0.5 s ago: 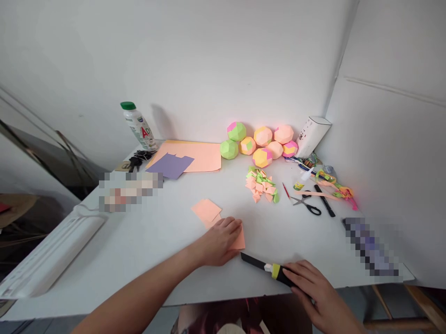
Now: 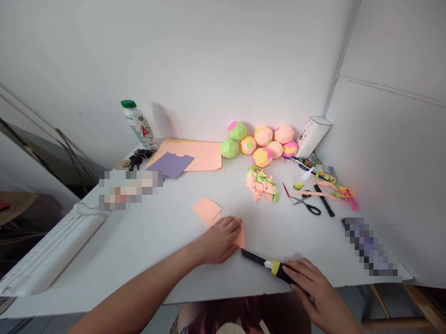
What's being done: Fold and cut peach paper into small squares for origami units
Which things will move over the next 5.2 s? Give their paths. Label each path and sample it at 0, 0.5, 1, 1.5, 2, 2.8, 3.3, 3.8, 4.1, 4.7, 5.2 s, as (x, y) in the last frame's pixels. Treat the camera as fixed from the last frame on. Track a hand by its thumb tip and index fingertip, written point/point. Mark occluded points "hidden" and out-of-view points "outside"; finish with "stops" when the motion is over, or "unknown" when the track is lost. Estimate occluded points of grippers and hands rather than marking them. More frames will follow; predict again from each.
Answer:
black and yellow utility knife: (277, 269) (277, 269) (273, 274) (267, 276) (267, 274) (262, 258) (262, 256) (259, 243) (263, 239) (289, 249) (282, 268)
small folded peach paper: (238, 236) (238, 236) (240, 239) (243, 242) (243, 241) (244, 243) (243, 242) (244, 242) (243, 240) (243, 232) (243, 235)
left hand: (236, 245)/(243, 234) (234, 243)/(242, 234) (244, 254)/(245, 227) (249, 281)/(248, 229) (248, 286)/(248, 230) (248, 286)/(248, 229) (247, 285)/(248, 229) (247, 286)/(247, 229) (249, 272)/(247, 227) (237, 245)/(236, 237) (238, 247)/(240, 242)
right hand: (293, 285)/(280, 268) (292, 285)/(280, 268) (287, 293)/(275, 277) (281, 294)/(267, 281) (281, 292)/(269, 280) (276, 274)/(264, 262) (274, 270)/(263, 258) (269, 258)/(261, 247) (273, 252)/(265, 242) (296, 263)/(290, 250) (296, 286)/(285, 268)

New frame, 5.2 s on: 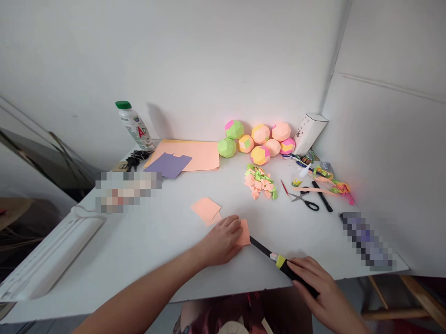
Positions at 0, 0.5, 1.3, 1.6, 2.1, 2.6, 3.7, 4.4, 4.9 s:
black and yellow utility knife: (282, 263) (283, 269) (278, 270) (277, 270) (278, 271) (273, 272) (265, 249) (264, 246) (263, 236)
left hand: (239, 245)/(240, 239) (240, 236)/(237, 243) (241, 238)/(237, 242) (240, 238)/(237, 241) (239, 239)/(242, 238) (243, 238)/(248, 229) (240, 236)/(250, 232) (238, 238)/(246, 236) (238, 238)/(241, 244)
right hand: (296, 280)/(285, 263) (298, 286)/(285, 269) (293, 289)/(280, 272) (293, 287)/(279, 272) (293, 287)/(280, 273) (288, 289)/(275, 278) (276, 263)/(264, 255) (275, 260)/(264, 251) (271, 248)/(262, 240)

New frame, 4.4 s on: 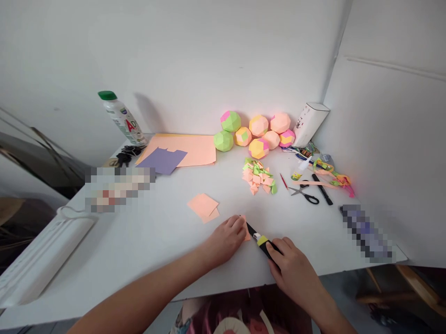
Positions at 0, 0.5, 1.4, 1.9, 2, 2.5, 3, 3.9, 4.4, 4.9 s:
black and yellow utility knife: (263, 242) (263, 232) (278, 245) (278, 246) (278, 246) (278, 246) (282, 233) (284, 223) (283, 222) (290, 221)
small folded peach paper: (247, 231) (247, 231) (239, 229) (239, 227) (239, 228) (240, 227) (235, 214) (214, 203) (226, 193) (240, 178)
stack of small peach paper squares: (203, 207) (203, 207) (203, 207) (203, 207) (203, 207) (203, 207) (203, 207) (207, 198) (224, 194) (238, 179)
left hand: (237, 234)/(246, 232) (237, 234)/(240, 240) (240, 238)/(241, 231) (239, 242)/(238, 232) (239, 242)/(238, 233) (237, 237)/(238, 231) (225, 219)/(228, 224) (215, 213)/(214, 214) (223, 204)/(223, 205) (240, 186)/(240, 178)
right hand: (275, 256)/(264, 247) (271, 244)/(262, 236) (294, 255)/(280, 245) (293, 256)/(280, 246) (293, 257)/(280, 245) (294, 258)/(280, 247) (294, 244)/(285, 234) (291, 236)/(285, 225) (291, 234)/(286, 223) (295, 232)/(292, 221)

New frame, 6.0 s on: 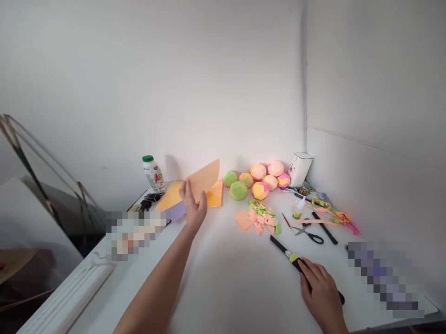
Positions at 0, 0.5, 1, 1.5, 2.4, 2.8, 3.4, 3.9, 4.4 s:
black and yellow utility knife: (295, 261) (330, 259) stops
large peach paper sheet: (202, 180) (222, 240) (228, 290) (238, 288) (263, 285) (262, 289) (268, 281) (270, 277) (260, 271)
notched purple paper: (175, 212) (175, 212) (175, 212) (193, 196) (189, 199) stops
left hand: (204, 192)/(190, 178) (265, 314)/(265, 264) (206, 238)/(210, 229) (200, 204)/(198, 198) (248, 322)/(257, 288) (214, 298)/(227, 296) (221, 272)/(230, 257) (228, 277)/(237, 265) (241, 318)/(243, 275)
right hand: (301, 273)/(297, 261) (287, 282)/(301, 271) (290, 314)/(280, 310) (305, 315)/(293, 299) outside/(269, 298) (264, 333)/(253, 327) (269, 272)/(271, 277) (267, 259)/(260, 259) (268, 261)/(260, 258)

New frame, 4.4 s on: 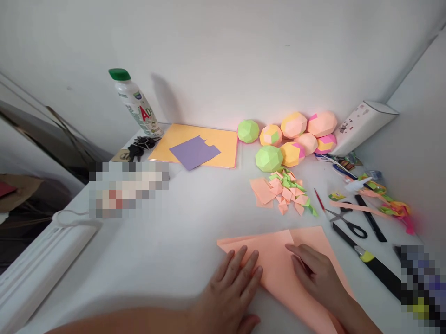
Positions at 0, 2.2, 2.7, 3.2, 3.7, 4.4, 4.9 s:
large peach paper sheet: (286, 269) (279, 256) (280, 258) (281, 263) stops
left hand: (255, 314)/(263, 269) (243, 279)/(252, 262) (248, 293)/(246, 254) (248, 298)/(245, 258) (242, 288)/(245, 258) (239, 281)/(244, 258) (246, 293)/(245, 258)
right hand: (297, 257)/(285, 250) (296, 260)/(287, 240) (299, 257)/(289, 238) (300, 258)/(290, 236) (301, 258)/(289, 235) (301, 256)/(289, 236) (302, 256)/(289, 232)

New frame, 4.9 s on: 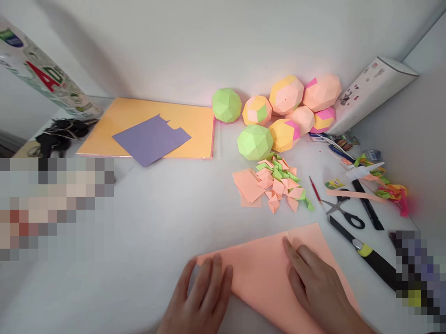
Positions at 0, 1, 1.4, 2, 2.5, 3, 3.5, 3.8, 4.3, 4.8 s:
large peach paper sheet: (270, 276) (282, 281) (283, 281) (284, 281) (281, 274) (265, 261) (268, 259) (268, 254) (266, 253) (271, 265)
left hand: (233, 314)/(230, 270) (237, 309)/(213, 262) outside/(229, 272) outside/(280, 333) outside (218, 289)/(205, 239) (209, 248)/(194, 220) (206, 247)/(192, 218) stops
right hand: (298, 263)/(283, 236) (298, 261)/(282, 239) (296, 259)/(280, 235) (294, 255)/(281, 234) (292, 256)/(279, 234) (275, 245)/(264, 227) (235, 263)/(229, 255) (222, 273)/(219, 264) (249, 294)/(236, 287) outside

